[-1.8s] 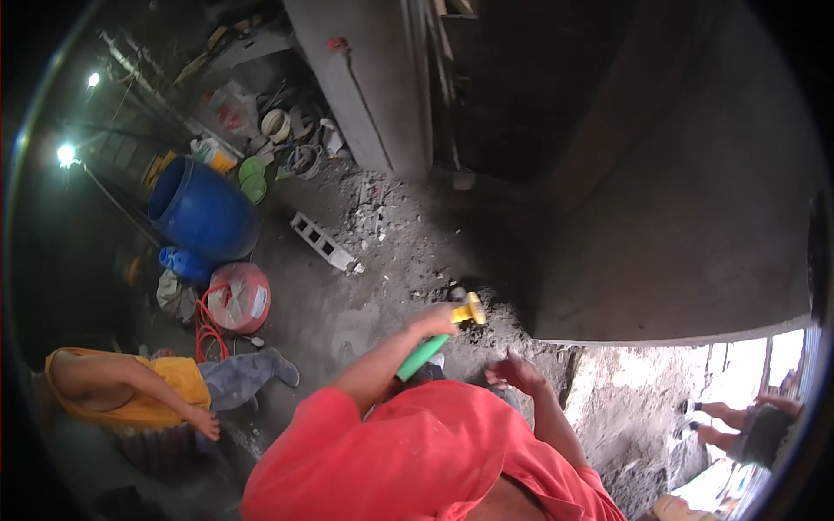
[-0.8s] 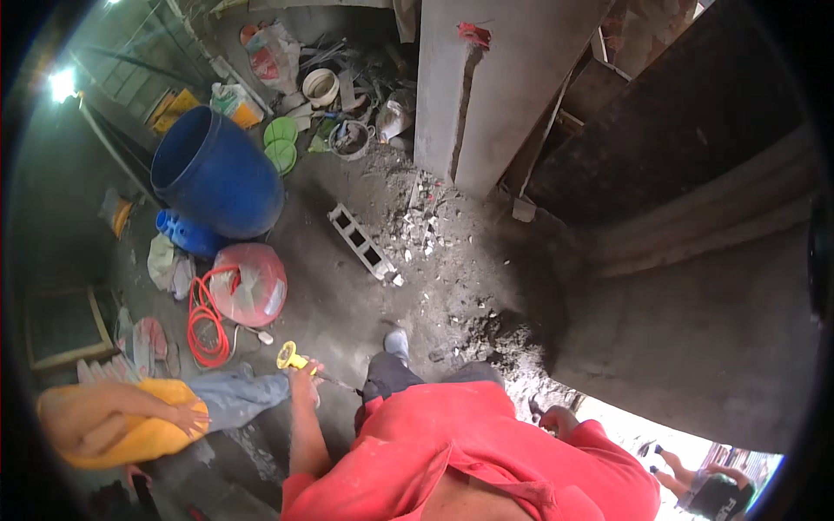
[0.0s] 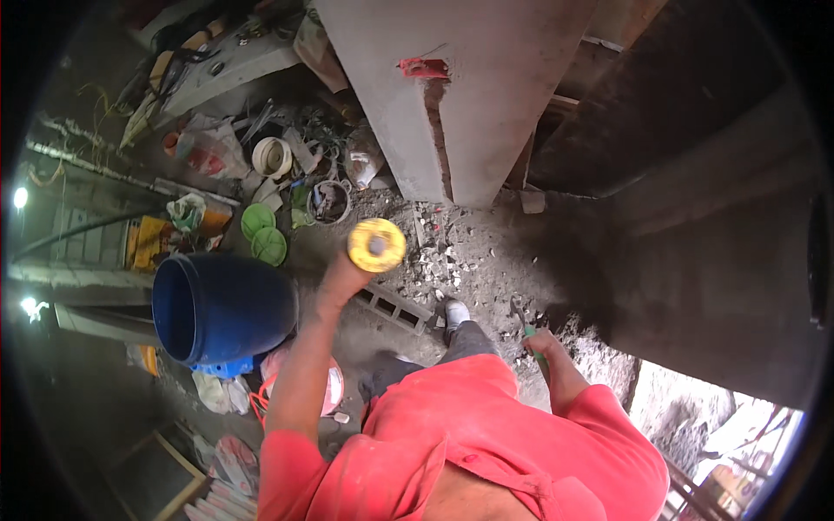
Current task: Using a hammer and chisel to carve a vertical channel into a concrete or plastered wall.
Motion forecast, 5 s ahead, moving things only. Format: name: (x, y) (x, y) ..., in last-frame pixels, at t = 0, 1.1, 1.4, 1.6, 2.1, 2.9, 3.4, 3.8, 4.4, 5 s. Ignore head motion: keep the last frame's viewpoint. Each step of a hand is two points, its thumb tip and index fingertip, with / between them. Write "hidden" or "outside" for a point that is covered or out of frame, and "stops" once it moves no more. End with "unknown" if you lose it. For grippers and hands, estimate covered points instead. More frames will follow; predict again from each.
chisel with yellow hand guard: (375, 246) (468, 162) (491, 158) (480, 155) (471, 173) (445, 101) (427, 118) (435, 169) (461, 166) (436, 126)
claw hammer with green handle: (530, 333) (509, 319) (503, 253) (483, 231) (479, 280) (483, 215) (463, 205) (457, 258) (473, 250) (469, 227)
left hand: (385, 250)/(381, 230) (465, 155)/(475, 144) (479, 152)/(492, 144) (470, 151)/(481, 142) (465, 163)/(475, 158) (447, 117)/(452, 104) (433, 128)/(438, 118) (436, 171)/(445, 158) (460, 165)/(464, 158) (442, 134)/(447, 123)
right hand: (523, 340)/(526, 345) (503, 317)/(497, 326) (494, 241)/(479, 245) (474, 224)/(459, 234) (473, 276)/(459, 281) (464, 201)/(463, 213) (446, 202)/(456, 213) (447, 250)/(446, 263) (462, 237)/(453, 245) (448, 211)/(453, 218)

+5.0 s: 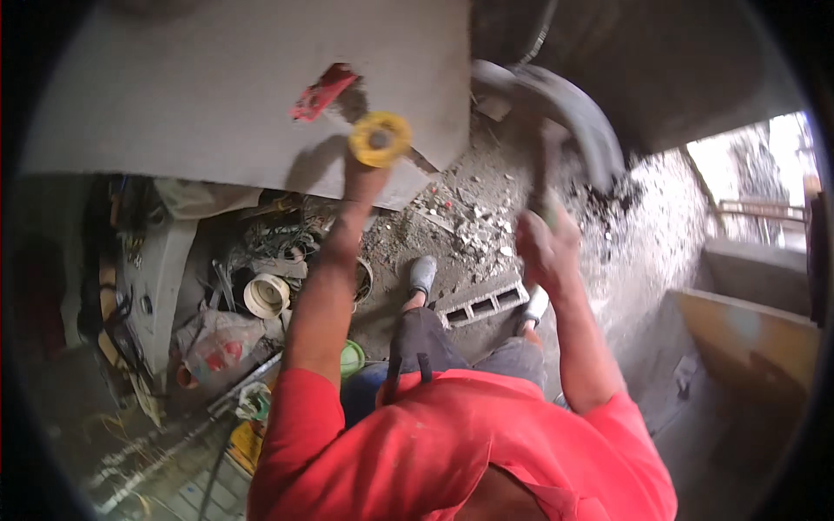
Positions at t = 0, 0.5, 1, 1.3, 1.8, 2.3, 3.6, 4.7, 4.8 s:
chisel with yellow hand guard: (379, 139) (359, 133) (354, 121) (325, 117) (370, 117) (378, 109) (328, 145) (360, 144) (370, 139)
claw hammer with green handle: (543, 208) (443, 158) (463, 179) (395, 179) (451, 177) (464, 168) (469, 183) (451, 138) (468, 133)
left hand: (393, 141)/(385, 127) (376, 126)/(372, 113) (366, 129)/(358, 112) (342, 126)/(334, 108) (385, 135)/(381, 123) (386, 124)/(379, 104) (371, 144)/(361, 125) (390, 144)/(382, 130) (392, 144)/(385, 131)
right hand: (512, 214)/(516, 214) (438, 179)/(463, 162) (442, 198)/(470, 179) (401, 204)/(434, 173) (444, 192)/(468, 180) (446, 180)/(466, 164) (487, 198)/(493, 196) (458, 160)/(477, 160) (462, 155)/(479, 154)

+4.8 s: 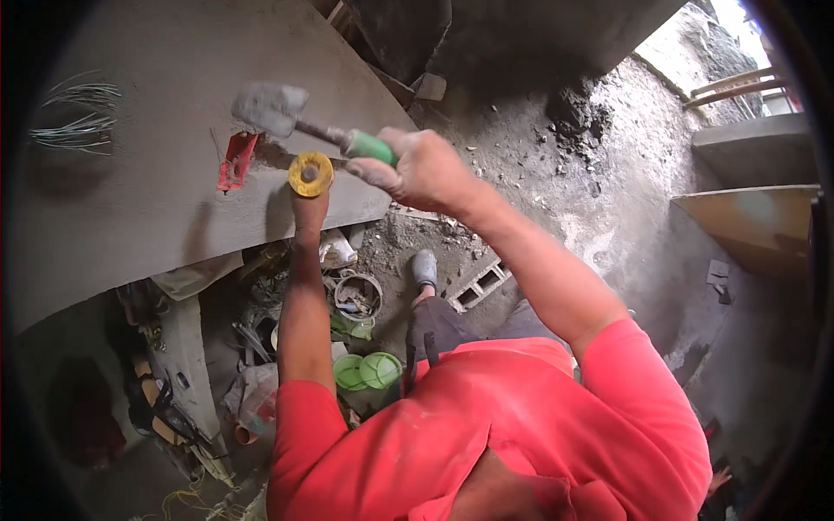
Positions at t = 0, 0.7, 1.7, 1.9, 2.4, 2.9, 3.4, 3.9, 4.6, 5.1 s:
chisel with yellow hand guard: (310, 173) (383, 164) (338, 165) (287, 163) (302, 162) (294, 159) (292, 161) (295, 156) stops
claw hammer with green handle: (361, 145) (505, 191) (444, 196) (460, 183) (369, 158) (354, 156) (326, 149) (300, 124) (361, 163) (371, 164)
left hand: (331, 170)/(321, 161) (376, 163)/(373, 149) (343, 162)/(331, 150) (310, 158)/(298, 152) (319, 162)/(310, 151) (312, 159)/(300, 145) (311, 157)/(303, 143) (320, 155)/(304, 138) (315, 155)/(307, 142) (320, 151)/(308, 136)
right hand: (357, 169)/(385, 157) (499, 193)/(500, 210) (428, 199)/(437, 192) (445, 189)/(457, 189) (371, 173)/(392, 161) (348, 177)/(380, 158) (325, 173)/(358, 158) (301, 157)/(343, 140) (361, 179)/(388, 166) (369, 182)/(396, 169)

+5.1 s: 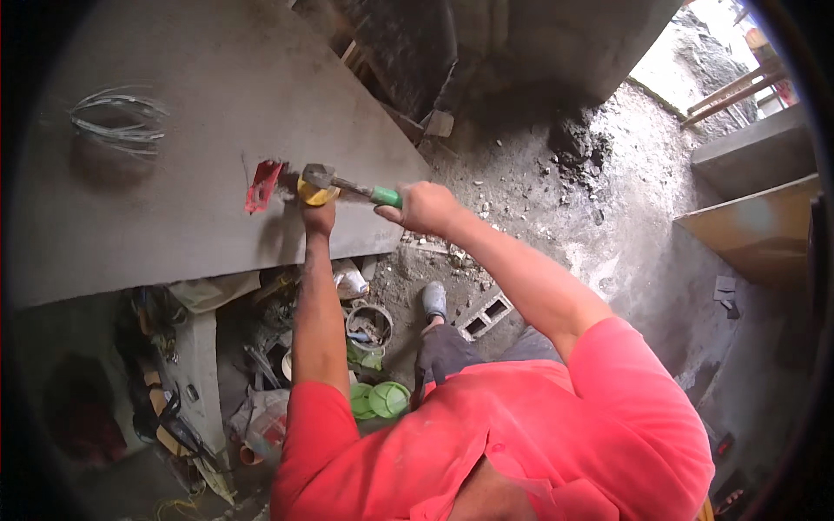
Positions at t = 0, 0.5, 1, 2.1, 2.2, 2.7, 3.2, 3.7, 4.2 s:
chisel with yellow hand guard: (317, 190) (310, 185) (309, 192) (296, 211) (324, 192) (409, 206) (401, 174) (404, 180) (399, 201)
claw hammer with green handle: (380, 195) (454, 200) (357, 168) (318, 208) (384, 186) (499, 220) (499, 212) (467, 229) (447, 245)
left hand: (334, 184)/(323, 170) (329, 191)/(319, 180) (332, 193)/(319, 181) (299, 200)/(290, 187) (340, 195)/(335, 183) (404, 206)/(400, 192) (387, 177)/(385, 168) (397, 184)/(391, 173) (389, 204)/(386, 189)
right hand: (379, 210)/(403, 200) (444, 205)/(454, 210) (354, 198)/(382, 181) (313, 226)/(329, 200) (383, 205)/(405, 197) (486, 225)/(496, 240) (486, 204)/(478, 221) (448, 223)/(449, 235) (432, 250)/(439, 264)

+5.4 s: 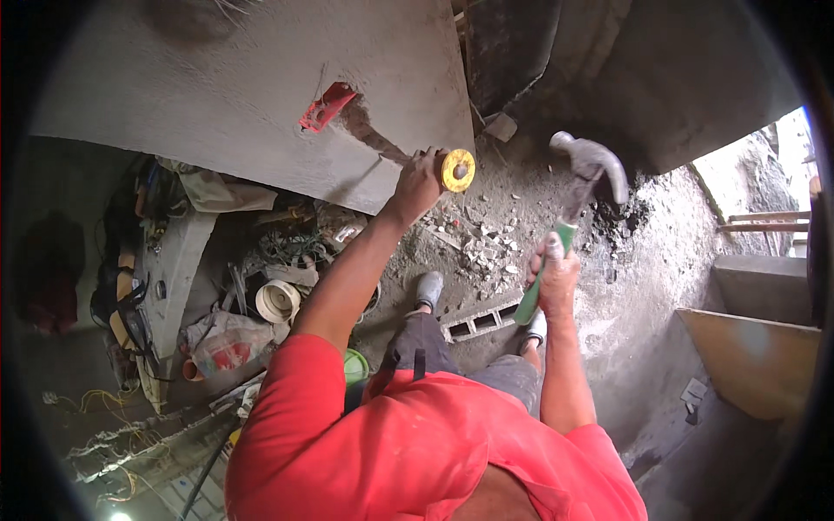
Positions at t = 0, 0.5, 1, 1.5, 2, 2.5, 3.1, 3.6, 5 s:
chisel with yellow hand guard: (455, 171) (451, 153) (449, 228) (427, 212) (396, 284) (360, 348) (294, 324) (170, 233) (167, 226)
claw hammer with green handle: (564, 233) (577, 209) (570, 239) (524, 290) (516, 313) (533, 366) (513, 410) (511, 374) (454, 384)
small mallet with long green handle: hidden hidden hidden hidden hidden (142, 229) (142, 229) (142, 229) (250, 281)
left hand: (447, 168)/(446, 150) (443, 155)/(443, 143) (446, 222)/(455, 207) (429, 206)/(436, 192) (392, 292)/(399, 278) (370, 353)/(353, 336) (317, 326)/(309, 317) (186, 237)/(178, 227) (251, 294)/(249, 283)
right hand: (550, 231)/(540, 245) (551, 200)/(531, 221) (553, 235)/(544, 249) (512, 292)/(513, 299) (504, 316)/(504, 327) (524, 369)/(523, 378) (506, 425)/(511, 429) (500, 383)/(507, 389) (448, 397)/(460, 395)

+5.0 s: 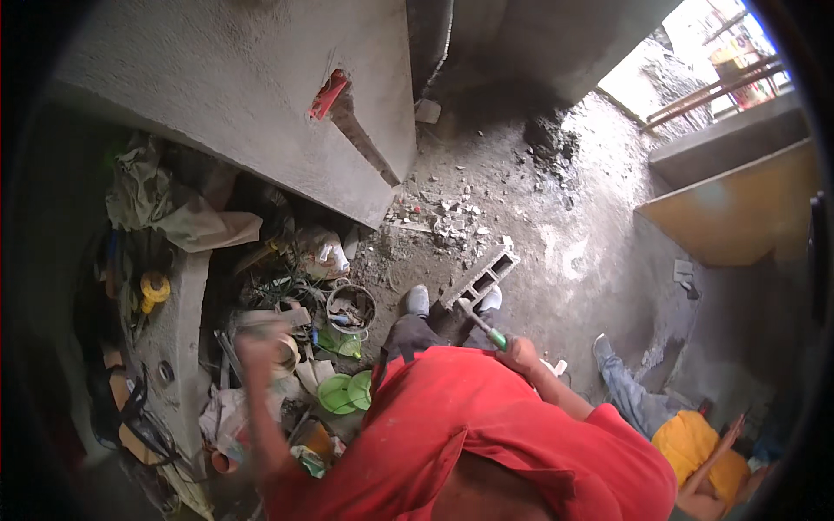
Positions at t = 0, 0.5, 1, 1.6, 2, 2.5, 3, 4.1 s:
claw hammer with green handle: (495, 336) (534, 334) (536, 298) (523, 252) (506, 168) (462, 128) (442, 124) (452, 161)
small mallet with long green handle: (261, 326) (430, 369) (440, 344) (409, 312) (338, 281) hidden hidden (368, 201)
left hand: (270, 335)/(263, 326) (439, 371)/(434, 360) (452, 337)/(446, 343) (421, 303)/(420, 310) (294, 251)/(297, 252) (280, 208)/(257, 211) unknown
right hand: (497, 348)/(505, 343) (534, 343)/(540, 341) (538, 309)/(544, 305) (532, 260)/(542, 261) (510, 173)/(513, 174) (458, 134)/(460, 139) (438, 131)/(441, 135) (448, 174)/(445, 170)

